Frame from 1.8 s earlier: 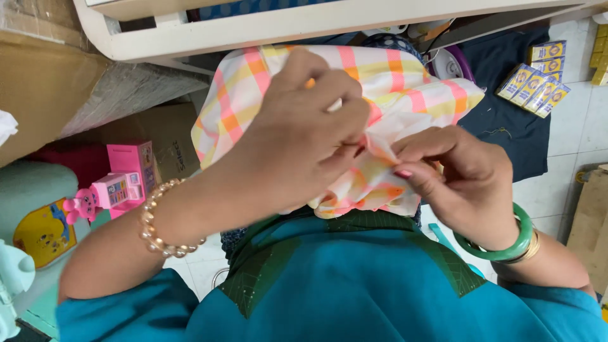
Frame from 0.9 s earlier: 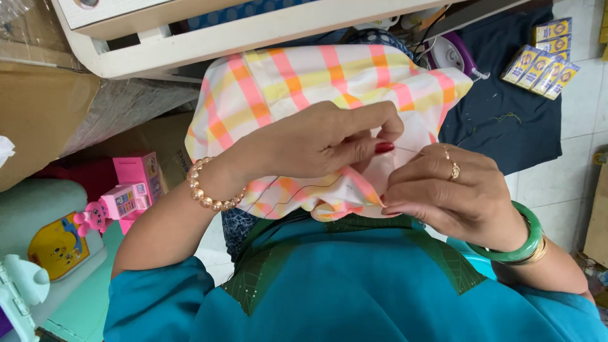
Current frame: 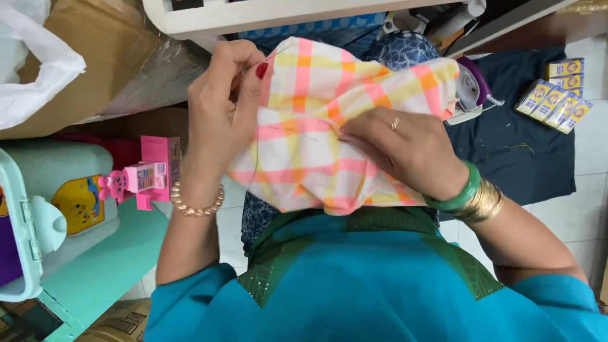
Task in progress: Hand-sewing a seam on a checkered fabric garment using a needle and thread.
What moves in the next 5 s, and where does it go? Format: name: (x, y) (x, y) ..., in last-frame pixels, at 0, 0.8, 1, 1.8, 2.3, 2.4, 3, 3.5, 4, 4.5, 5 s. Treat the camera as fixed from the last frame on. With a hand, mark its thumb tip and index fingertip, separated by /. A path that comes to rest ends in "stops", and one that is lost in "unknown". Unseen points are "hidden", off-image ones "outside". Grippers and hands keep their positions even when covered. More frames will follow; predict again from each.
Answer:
pink and yellow checkered garment: (328, 123) (344, 125) (335, 118) (321, 116) (330, 115) (330, 116) (341, 113) (335, 105) (327, 122) (332, 120) (340, 120)
sewing needle with dark thread: (272, 57) (300, 170) (300, 181) (313, 196) (320, 205) (325, 206) (316, 179) (296, 167) (304, 122) (288, 149) (294, 149)
left hand: (260, 66)/(254, 64) (287, 175)/(298, 162) (283, 197)/(279, 185) (260, 188)/(252, 190) (301, 204)/(287, 203) (305, 204)/(293, 205) (309, 196)/(300, 196) (276, 173)/(271, 167) (284, 125)/(280, 120) (273, 154)/(273, 142) (273, 152)/(272, 141)
right hand: (355, 144)/(349, 130) (354, 194)/(355, 192) (366, 187)/(353, 190) (362, 173)/(362, 173) (377, 188)/(355, 194) (378, 187)/(355, 193) (381, 182)/(361, 188) (346, 163)/(353, 153) (363, 141)/(341, 124) (366, 152)/(338, 135) (380, 170)/(349, 157)

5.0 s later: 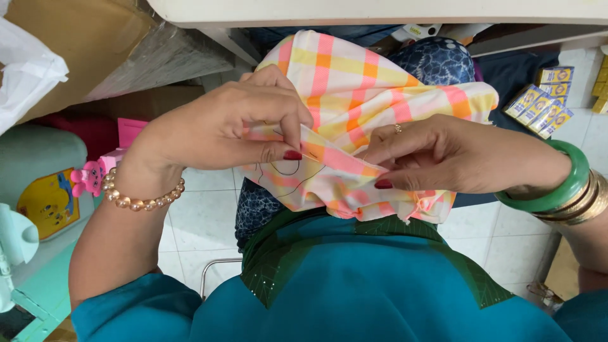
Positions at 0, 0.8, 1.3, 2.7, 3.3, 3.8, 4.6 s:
pink and yellow checkered garment: (356, 128) (353, 125) (352, 123) (370, 119) (366, 126) (373, 127) (349, 142)
sewing needle with dark thread: (309, 159) (329, 163) (324, 231) (365, 213) (344, 183) (334, 141) (308, 122)
left hand: (285, 160)/(286, 149) (299, 162)/(303, 151) (303, 221)/(314, 213) (341, 211)/(338, 197) (312, 182)/(322, 172) (302, 137)/(306, 128) (287, 128)/(287, 120)
right hand: (391, 181)/(358, 164) (391, 164)/(353, 152) (411, 222)/(353, 203) (416, 188)/(359, 171) (395, 170)/(376, 158) (411, 124)/(402, 132) (378, 106)/(382, 112)

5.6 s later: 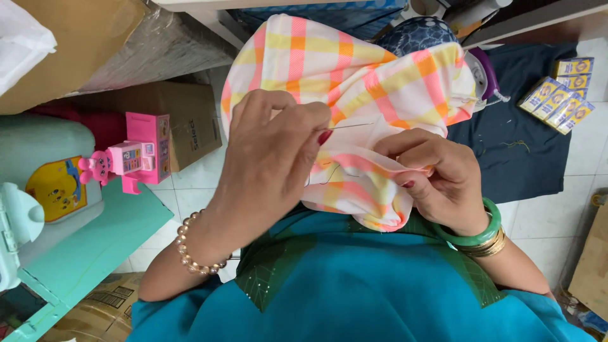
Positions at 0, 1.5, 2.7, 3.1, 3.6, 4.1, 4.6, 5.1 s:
pink and yellow checkered garment: (347, 119) (364, 114) (359, 117) (358, 115) (356, 116) (361, 125) (374, 119) (372, 112)
sewing needle with dark thread: (350, 126) (374, 159) (359, 110) (366, 135) (355, 117) (363, 111) (365, 156) (363, 144)
left hand: (319, 138)/(326, 119) (336, 153)/(345, 133) (325, 122)/(321, 104) (337, 143)/(328, 128) (328, 127)/(321, 112) (338, 111)/(337, 97) (328, 157)/(327, 145) (330, 152)/(335, 138)
right hand: (399, 178)/(399, 170) (387, 193)/(401, 172) (390, 157)/(406, 150) (394, 189)/(426, 166) (397, 173)/(425, 137) (404, 149)/(417, 106) (410, 145)/(423, 99) (413, 143)/(430, 100)

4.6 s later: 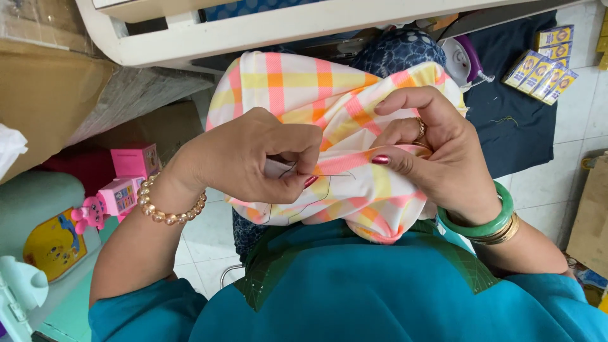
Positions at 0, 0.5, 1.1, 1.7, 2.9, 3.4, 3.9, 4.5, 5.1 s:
pink and yellow checkered garment: (337, 138) (333, 132) (334, 127) (331, 127) (327, 130) (323, 130) stops
sewing needle with dark thread: (333, 176) (329, 165) (341, 167) (339, 168) (336, 172) (354, 181) (353, 177) (365, 177) (364, 168)
left hand: (298, 181)/(293, 172) (299, 177)/(299, 165) (320, 179)/(304, 173) (323, 194)/(305, 184) (330, 181)/(318, 170) (324, 188)/(312, 184) (329, 190)/(311, 189) (339, 192)/(322, 188) (357, 197)/(338, 190)
right hand: (378, 157)/(384, 110) (379, 156)/(390, 110) (382, 154)/(387, 112) (379, 147)/(380, 110) (358, 155)/(353, 117) (386, 167)/(387, 123) (383, 173)/(404, 130) (387, 159)/(399, 115) (371, 154)/(377, 124)

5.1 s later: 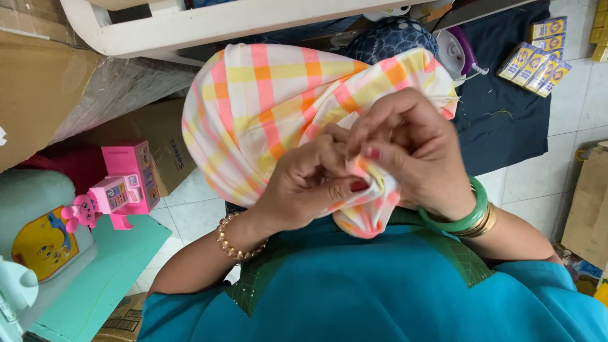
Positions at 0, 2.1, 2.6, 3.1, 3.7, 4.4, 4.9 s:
pink and yellow checkered garment: (318, 123) (327, 149) (323, 142) (336, 155) (336, 155) (326, 141) (327, 139)
left hand: (359, 193)/(339, 186) (204, 91)/(298, 107) (194, 75)/(290, 102) (283, 165)/(301, 126) (372, 246)/(378, 239) (190, 255)/(189, 243) (277, 200)/(276, 191)

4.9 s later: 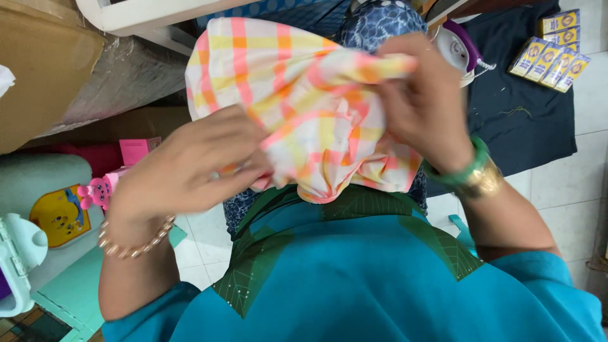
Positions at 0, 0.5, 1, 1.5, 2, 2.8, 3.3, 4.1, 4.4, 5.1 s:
pink and yellow checkered garment: (304, 109) (294, 109) (282, 116) (295, 123) (302, 129) (301, 109) (306, 112) (291, 104) (298, 103) (308, 105)
sewing needle with dark thread: hidden (236, 182) (263, 226) (275, 248) (277, 253) hidden hidden hidden (291, 181) (308, 189)
left hand: (262, 175)/(261, 166) (219, 185)/(219, 181) (235, 226)/(237, 219) (239, 265)/(238, 250) (231, 272)/(239, 254) (255, 183)/(255, 168) (253, 201)/(255, 182) (267, 186)/(263, 175) (279, 181)/(273, 169) (295, 194)/(295, 187)
right hand: (385, 85)/(393, 61) (435, 80)/(441, 51) (325, 156)/(299, 128) (349, 209)/(339, 193) (359, 215)/(349, 201) (371, 130)/(379, 130) (355, 160)/(361, 138) (356, 172)/(356, 157) (355, 168)/(354, 155) (353, 172)/(349, 157)

